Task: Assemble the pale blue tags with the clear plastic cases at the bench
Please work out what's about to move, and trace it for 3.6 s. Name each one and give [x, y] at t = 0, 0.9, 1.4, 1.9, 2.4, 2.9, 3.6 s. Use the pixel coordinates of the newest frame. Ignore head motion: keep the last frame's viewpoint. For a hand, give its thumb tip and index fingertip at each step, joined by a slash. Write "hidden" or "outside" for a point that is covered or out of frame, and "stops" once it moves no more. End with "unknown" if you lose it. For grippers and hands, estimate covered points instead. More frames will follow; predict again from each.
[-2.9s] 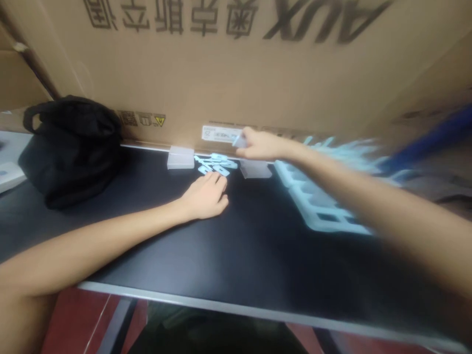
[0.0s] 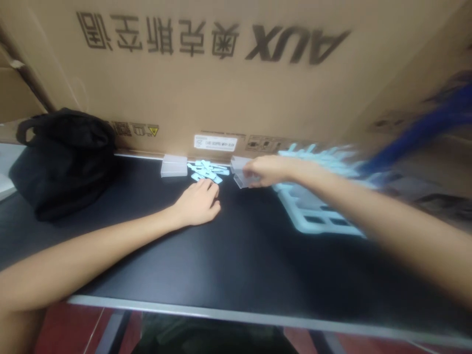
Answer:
clear plastic case: hidden [321, 199] [327, 200] [270, 202] [293, 178] [243, 161] [253, 159]
pale blue slotted lid: hidden [324, 190] [332, 190] [277, 190] [287, 169] [236, 156] hidden
pale blue stick tag: hidden hidden hidden [286, 184] [219, 160] hidden hidden
left hand: [218, 201]/[215, 199] [218, 200]/[215, 198] [217, 201]/[215, 198] [295, 174]/[278, 175] [212, 154]/[216, 158] [216, 191]/[211, 191] [212, 192]/[210, 194]
right hand: [254, 184]/[249, 178] [297, 205]/[323, 216] [299, 198]/[321, 216] [254, 207]/[271, 205] [274, 189]/[279, 168] [233, 170]/[241, 149] [246, 169]/[246, 155]

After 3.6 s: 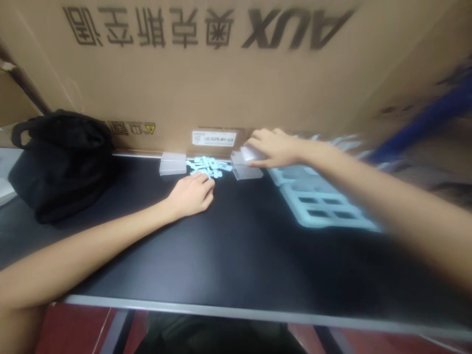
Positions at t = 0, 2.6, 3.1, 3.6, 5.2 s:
clear plastic case: [251, 154] [247, 163] [247, 163] [247, 163] hidden
clear plastic case: hidden [356, 183] [316, 158] [269, 130] [246, 155]
pale blue tag with lid: hidden [358, 171] [309, 148] [253, 122] [222, 166]
left hand: [211, 190]/[209, 192] [209, 189]/[207, 191] [210, 190]/[208, 191] [209, 190]/[207, 189] [221, 183]/[219, 179]
right hand: [245, 165]/[244, 150] [337, 185]/[348, 193] unknown

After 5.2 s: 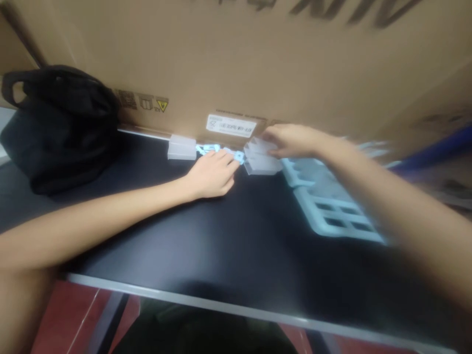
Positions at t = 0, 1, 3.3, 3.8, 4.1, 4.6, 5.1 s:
clear plastic case: hidden hidden hidden [252, 130] [247, 126] [244, 134] [270, 148]
pale blue tag with lid: hidden hidden hidden [243, 128] [241, 124] [235, 152] [241, 177]
left hand: [233, 174]/[230, 169] [243, 157]/[239, 157] [366, 91]/[336, 114] [228, 200]/[222, 199] [230, 202]/[219, 202] [224, 192]/[219, 193] [237, 193]/[237, 188]

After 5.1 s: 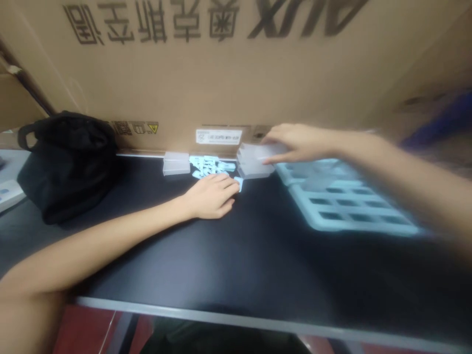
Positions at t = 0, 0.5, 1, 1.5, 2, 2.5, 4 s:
clear plastic case: hidden hidden [325, 179] [325, 179] [319, 160] [235, 139] [254, 156]
pale blue tag with lid: hidden hidden [328, 169] [332, 164] [333, 150] [229, 139] hidden
left hand: [232, 201]/[232, 196] [228, 193]/[231, 195] [209, 165]/[209, 167] [230, 195]/[229, 197] [228, 196]/[228, 198] [199, 182]/[199, 183] [158, 155]/[157, 151]
right hand: [260, 162]/[261, 146] [258, 164]/[260, 155] [317, 178]/[344, 168] [301, 180]/[325, 193] [304, 165]/[305, 160] [221, 148]/[233, 130] [248, 151]/[245, 139]

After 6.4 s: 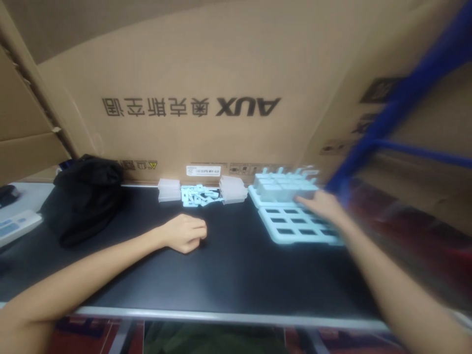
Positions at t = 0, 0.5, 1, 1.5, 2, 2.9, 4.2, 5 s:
clear plastic case: hidden hidden [316, 183] [265, 196] [260, 202] [213, 189] [205, 188] [223, 192]
pale blue tag with lid: hidden hidden [317, 172] [261, 188] [252, 197] [208, 190] hidden hidden

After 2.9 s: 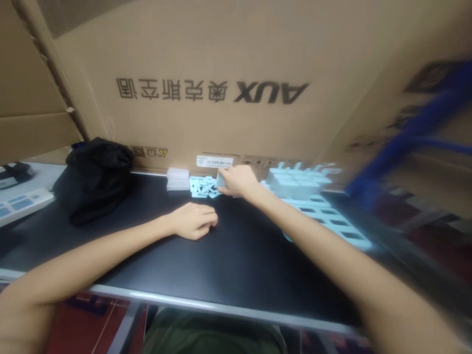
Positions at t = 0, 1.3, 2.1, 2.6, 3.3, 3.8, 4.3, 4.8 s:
clear plastic case: [223, 181] [215, 179] [235, 183] [245, 180] stops
clear plastic case: hidden hidden hidden [292, 182] [224, 190] [176, 177] stops
right hand: [221, 187]/[224, 175] [217, 185]/[216, 173] [229, 190]/[235, 177] [279, 184]/[291, 174] [221, 197]/[222, 183] [175, 187]/[176, 177] [220, 184]/[217, 174] [304, 188]/[314, 181]

